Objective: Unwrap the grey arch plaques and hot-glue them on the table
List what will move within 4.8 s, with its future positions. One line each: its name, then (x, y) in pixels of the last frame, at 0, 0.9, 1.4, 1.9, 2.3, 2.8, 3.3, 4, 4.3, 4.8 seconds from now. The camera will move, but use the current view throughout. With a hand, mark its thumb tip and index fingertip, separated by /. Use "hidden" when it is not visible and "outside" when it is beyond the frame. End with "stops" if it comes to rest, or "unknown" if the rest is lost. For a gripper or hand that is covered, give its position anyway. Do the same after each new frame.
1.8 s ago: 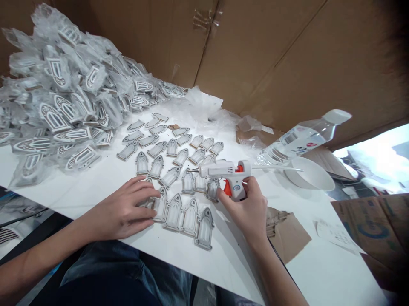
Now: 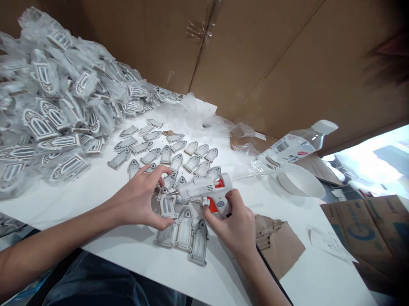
grey arch plaque: (166, 205) (165, 207) (164, 204) (162, 187) (163, 189) (164, 191) (164, 190) (161, 187) (161, 187) (149, 209)
left hand: (169, 217)/(171, 176) (169, 221)/(166, 182) (169, 219)/(167, 180) (165, 198)/(166, 171) (166, 199)/(168, 174) (166, 200)/(170, 178) (165, 200)/(170, 178) (164, 198)/(166, 173) (165, 199)/(168, 173) (152, 221)/(160, 184)

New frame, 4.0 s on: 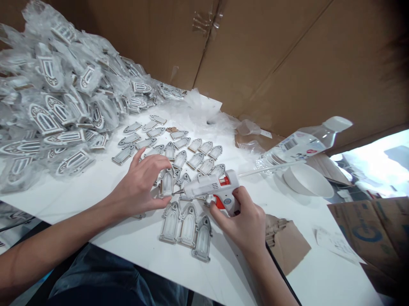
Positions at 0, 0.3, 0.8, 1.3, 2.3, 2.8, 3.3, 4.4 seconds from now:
white hot glue gun with red trigger: (216, 187) (216, 187) (222, 184) (221, 184) (222, 184) (226, 182) (224, 184) (212, 186)
grey arch plaque: (167, 183) (167, 183) (155, 204) (151, 214) stops
grey arch plaque: hidden hidden (144, 204) (137, 203) (152, 193) (165, 189) (167, 200) (169, 202)
left hand: (169, 194)/(171, 170) (169, 195)/(173, 169) (157, 216)/(165, 180) (135, 217)/(152, 185) (149, 208)/(157, 196) (162, 207)/(171, 194) (167, 215)/(168, 183) (170, 215)/(167, 180)
right hand: (215, 202)/(230, 202) (214, 202)/(231, 204) (216, 199)/(235, 201) (216, 199)/(234, 200) (218, 199)/(236, 202) (220, 198)/(240, 202) (217, 198)/(238, 203) (213, 202)/(225, 202)

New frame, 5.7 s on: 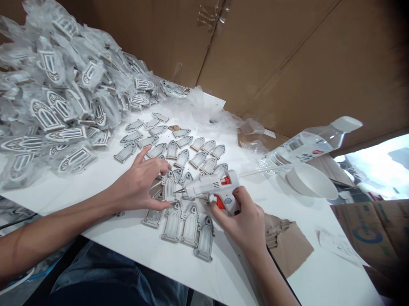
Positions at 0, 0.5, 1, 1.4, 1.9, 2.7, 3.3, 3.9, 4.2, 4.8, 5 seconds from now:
grey arch plaque: (169, 188) (170, 190) (169, 190) (167, 183) (163, 186) (134, 212) stops
grey arch plaque: (117, 212) (117, 212) (117, 212) (117, 212) (117, 212) (118, 203) (119, 201) (118, 202) (119, 201) (168, 191) (171, 194)
left hand: (170, 202)/(166, 177) (170, 203)/(164, 183) (170, 202)/(165, 182) (167, 198)/(161, 177) (161, 200)/(163, 169) (113, 213)/(134, 188) (107, 209)/(129, 198) (111, 209)/(134, 185) (113, 210)/(135, 187) (167, 203)/(176, 170) (170, 203)/(180, 175)

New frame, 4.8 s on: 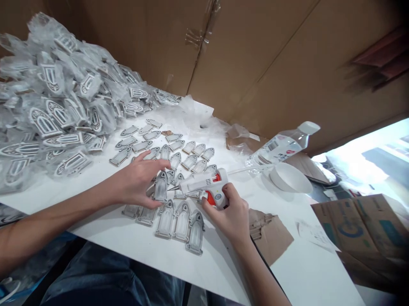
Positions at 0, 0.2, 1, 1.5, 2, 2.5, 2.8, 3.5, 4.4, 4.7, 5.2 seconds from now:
white hot glue gun with red trigger: (208, 184) (205, 186) (200, 188) (202, 188) (205, 186) (203, 186) (202, 187) (204, 185) (212, 182) (212, 181) (214, 178)
grey arch plaque: (160, 188) (163, 190) (162, 189) (161, 187) (161, 189) (162, 200) (162, 199) (160, 196) (127, 182) (124, 190) (121, 191)
left hand: (161, 200)/(168, 170) (163, 201)/(172, 174) (162, 202)/(173, 177) (160, 199)/(170, 174) (161, 202)/(171, 173) (164, 215)/(172, 177) (165, 215)/(170, 177) (163, 211)/(170, 175) (126, 193)/(140, 159) (122, 200)/(137, 169) (139, 176)/(144, 157)
right hand: (206, 198)/(222, 198) (205, 199)/(219, 199) (206, 203)/(215, 201) (204, 200)/(216, 200) (204, 198)/(219, 199) (203, 197)/(215, 197) (204, 198)/(214, 198) (205, 195)/(217, 196) (211, 193)/(225, 194) (211, 193)/(224, 194) (211, 189)/(226, 193)

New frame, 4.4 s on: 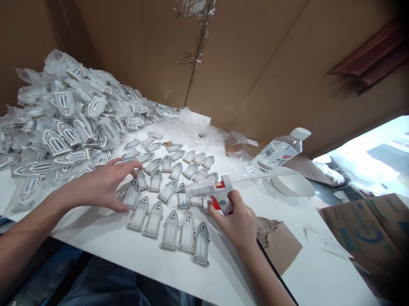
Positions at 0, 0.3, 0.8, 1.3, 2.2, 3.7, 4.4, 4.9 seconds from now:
white hot glue gun with red trigger: (213, 190) (212, 190) (214, 187) (196, 169) (188, 180) stops
grey arch plaque: (131, 195) (128, 203) stops
grey arch plaque: (141, 180) (141, 180) (141, 180) (149, 171) (150, 183) (151, 185) (149, 177) (148, 173)
left hand: (130, 205)/(142, 172) (127, 213)/(140, 181) (142, 188)/(146, 169) (148, 182)/(153, 159) (149, 195)/(148, 176) (152, 198)/(155, 191) (148, 190)/(146, 171) (147, 183)/(146, 168)
right hand: (213, 201)/(226, 202) (212, 202)/(225, 203) (212, 198)/(226, 201) (191, 186)/(205, 180) (186, 190)/(198, 188) (190, 192)/(198, 189) stops

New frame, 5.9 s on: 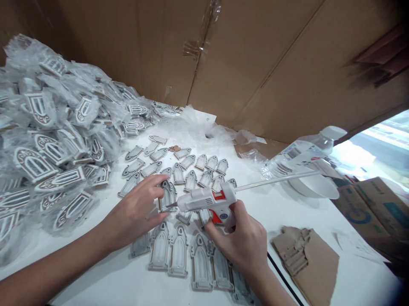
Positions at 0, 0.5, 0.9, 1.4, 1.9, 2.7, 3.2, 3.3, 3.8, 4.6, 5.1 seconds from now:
white hot glue gun with red trigger: (211, 201) (211, 201) (214, 199) (214, 199) (217, 199) (227, 191) (220, 195) (216, 197) (210, 198) (211, 197) (214, 195)
grey arch plaque: (167, 196) (167, 196) (165, 194) (163, 194) (151, 195) (153, 203) stops
grey arch plaque: hidden hidden hidden hidden (170, 197) (170, 200) (171, 204) (172, 207) (172, 211) (171, 211) (168, 202)
left hand: (163, 209)/(161, 201) (163, 210)/(161, 200) (163, 207)/(158, 198) (164, 206)/(157, 195) (154, 205)/(156, 182) (167, 213)/(177, 185) (169, 217)/(170, 183) (169, 220)/(168, 183) (172, 224)/(165, 185) (171, 225)/(166, 187) (168, 217)/(166, 185)
right hand: (214, 216)/(227, 215) (215, 215)/(227, 213) (218, 215)/(230, 212) (218, 215)/(230, 212) (221, 213)/(233, 210) (226, 210)/(242, 207) (221, 213)/(235, 209) (218, 214)/(231, 210) (215, 214)/(225, 210) (215, 213)/(226, 209) (216, 211)/(228, 208)

